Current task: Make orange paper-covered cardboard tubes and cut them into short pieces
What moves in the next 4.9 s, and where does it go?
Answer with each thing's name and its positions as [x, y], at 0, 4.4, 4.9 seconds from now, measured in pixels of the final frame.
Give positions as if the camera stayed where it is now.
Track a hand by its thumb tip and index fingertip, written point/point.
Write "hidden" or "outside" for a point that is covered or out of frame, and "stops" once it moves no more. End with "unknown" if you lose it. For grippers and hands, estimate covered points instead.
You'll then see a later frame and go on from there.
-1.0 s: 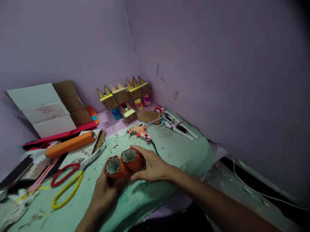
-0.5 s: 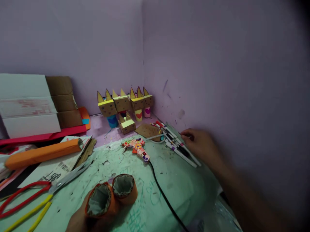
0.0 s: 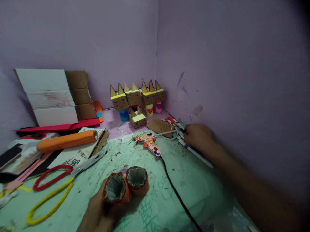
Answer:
black marker pen: [184, 130] [148, 146] [166, 141]
right hand: [185, 135]/[185, 135] [132, 159]/[131, 167] [150, 141]/[147, 149]

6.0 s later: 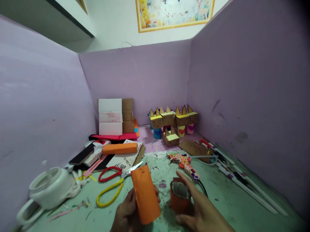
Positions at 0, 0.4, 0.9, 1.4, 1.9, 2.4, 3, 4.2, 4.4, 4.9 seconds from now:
taller orange paper-covered cardboard tube: [146, 194] [144, 191] [141, 188] [164, 173] [164, 177] [163, 182] [161, 188] [160, 188] [158, 188] [157, 188]
short orange paper-covered cardboard tube: [181, 197] [156, 155] [153, 145] stops
scissors with red and yellow handles: [122, 177] [122, 177] [122, 177] [122, 177] [123, 176] [121, 184] [119, 198] stops
left hand: [138, 196]/[148, 187] [135, 194]/[146, 185] [133, 188]/[146, 183] [132, 167]/[134, 165] [114, 184]/[123, 168] unknown
right hand: [181, 210]/[176, 171] [154, 160]/[155, 141] [152, 155]/[155, 144] [160, 177]/[154, 173] [157, 187]/[156, 175] [161, 200]/[154, 186] [163, 211]/[156, 198] [162, 211]/[153, 196] [161, 211]/[152, 197] [159, 209]/[152, 196]

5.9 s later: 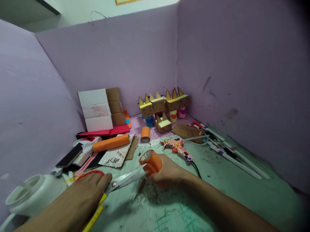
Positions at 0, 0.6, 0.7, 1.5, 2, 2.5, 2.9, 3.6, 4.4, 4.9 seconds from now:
scissors with red and yellow handles: [111, 186] [124, 180] [125, 179] [129, 183] [131, 182] [131, 183] [131, 184] [132, 183] stops
left hand: [96, 191]/[107, 188] [109, 192]/[122, 170] [110, 190]/[122, 168] [112, 196]/[127, 185] [114, 193]/[125, 191] [116, 193]/[125, 195] [116, 193]/[127, 193] [120, 193]/[130, 192] [124, 195]/[130, 195] [124, 199]/[129, 198]
right hand: [151, 178]/[145, 167] [150, 177]/[146, 167] [151, 177]/[147, 169] [153, 176]/[148, 167] [154, 172]/[150, 164] [154, 171]/[150, 162] [156, 170]/[151, 163] [156, 171]/[152, 162] [156, 166]/[152, 158] [156, 167]/[152, 158]

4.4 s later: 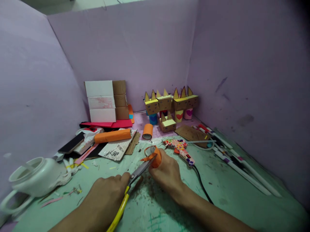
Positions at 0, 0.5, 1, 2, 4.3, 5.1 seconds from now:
taller orange paper-covered cardboard tube: [154, 157] [154, 157] [153, 158] [150, 162] [153, 158] [151, 165]
scissors with red and yellow handles: [130, 179] [130, 181] [120, 177] [123, 178] [128, 177] [119, 180]
thin orange cardboard strip: [147, 159] [147, 160] [145, 161] [139, 163] [140, 163] [134, 169]
left hand: [120, 189]/[127, 189] [120, 192]/[126, 192] [112, 182]/[119, 183] [110, 184]/[120, 182] [115, 186]/[125, 184] [110, 184]/[114, 187]

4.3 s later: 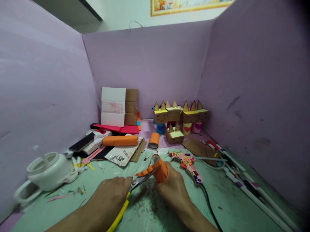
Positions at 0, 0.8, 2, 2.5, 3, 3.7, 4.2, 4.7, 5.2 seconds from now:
taller orange paper-covered cardboard tube: [159, 169] [158, 176] [157, 177] [159, 173] [160, 170] [161, 170] [159, 174] [159, 175] [157, 175]
scissors with red and yellow handles: [133, 184] [123, 186] [126, 191] [129, 186] [129, 187] [131, 188] [126, 188] [126, 191] [126, 191]
thin orange cardboard strip: [146, 171] [141, 177] [139, 181] [140, 178] [141, 176] [142, 177] [137, 178] stops
left hand: [120, 192]/[129, 192] [115, 189]/[118, 193] [113, 192]/[122, 196] [116, 190]/[125, 191] [120, 191]/[128, 192] [121, 193]/[131, 191] [117, 190]/[123, 194] [115, 194]/[122, 197] [117, 193]/[123, 196]
right hand: [163, 182]/[156, 171] [152, 199]/[149, 162] [157, 195]/[158, 187] unknown

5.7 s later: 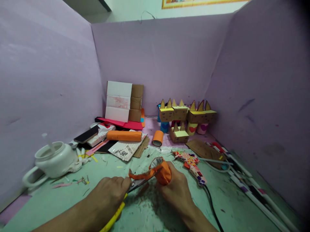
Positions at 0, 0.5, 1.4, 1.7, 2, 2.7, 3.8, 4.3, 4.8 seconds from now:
taller orange paper-covered cardboard tube: [162, 171] [162, 170] [159, 172] [158, 175] [158, 176] [168, 163] [175, 162] [172, 164] [171, 168]
scissors with red and yellow handles: [130, 187] [131, 183] [122, 181] [127, 183] [129, 184] [123, 156] hidden [114, 161] [114, 161]
thin orange cardboard strip: [141, 177] [143, 167] [140, 167] [139, 166] [137, 169] [137, 185] [137, 185] hidden hidden
left hand: [118, 194]/[128, 194] [120, 188]/[128, 189] [114, 185]/[118, 188] [117, 187]/[125, 188] [116, 187]/[126, 188] [118, 162]/[121, 162] unknown
right hand: [163, 182]/[157, 171] [164, 179]/[158, 168] [150, 191]/[152, 162] [155, 189]/[150, 175] [154, 189]/[150, 177] [160, 176]/[162, 166] [175, 169]/[171, 157] [171, 174]/[168, 160] [170, 182]/[167, 164]

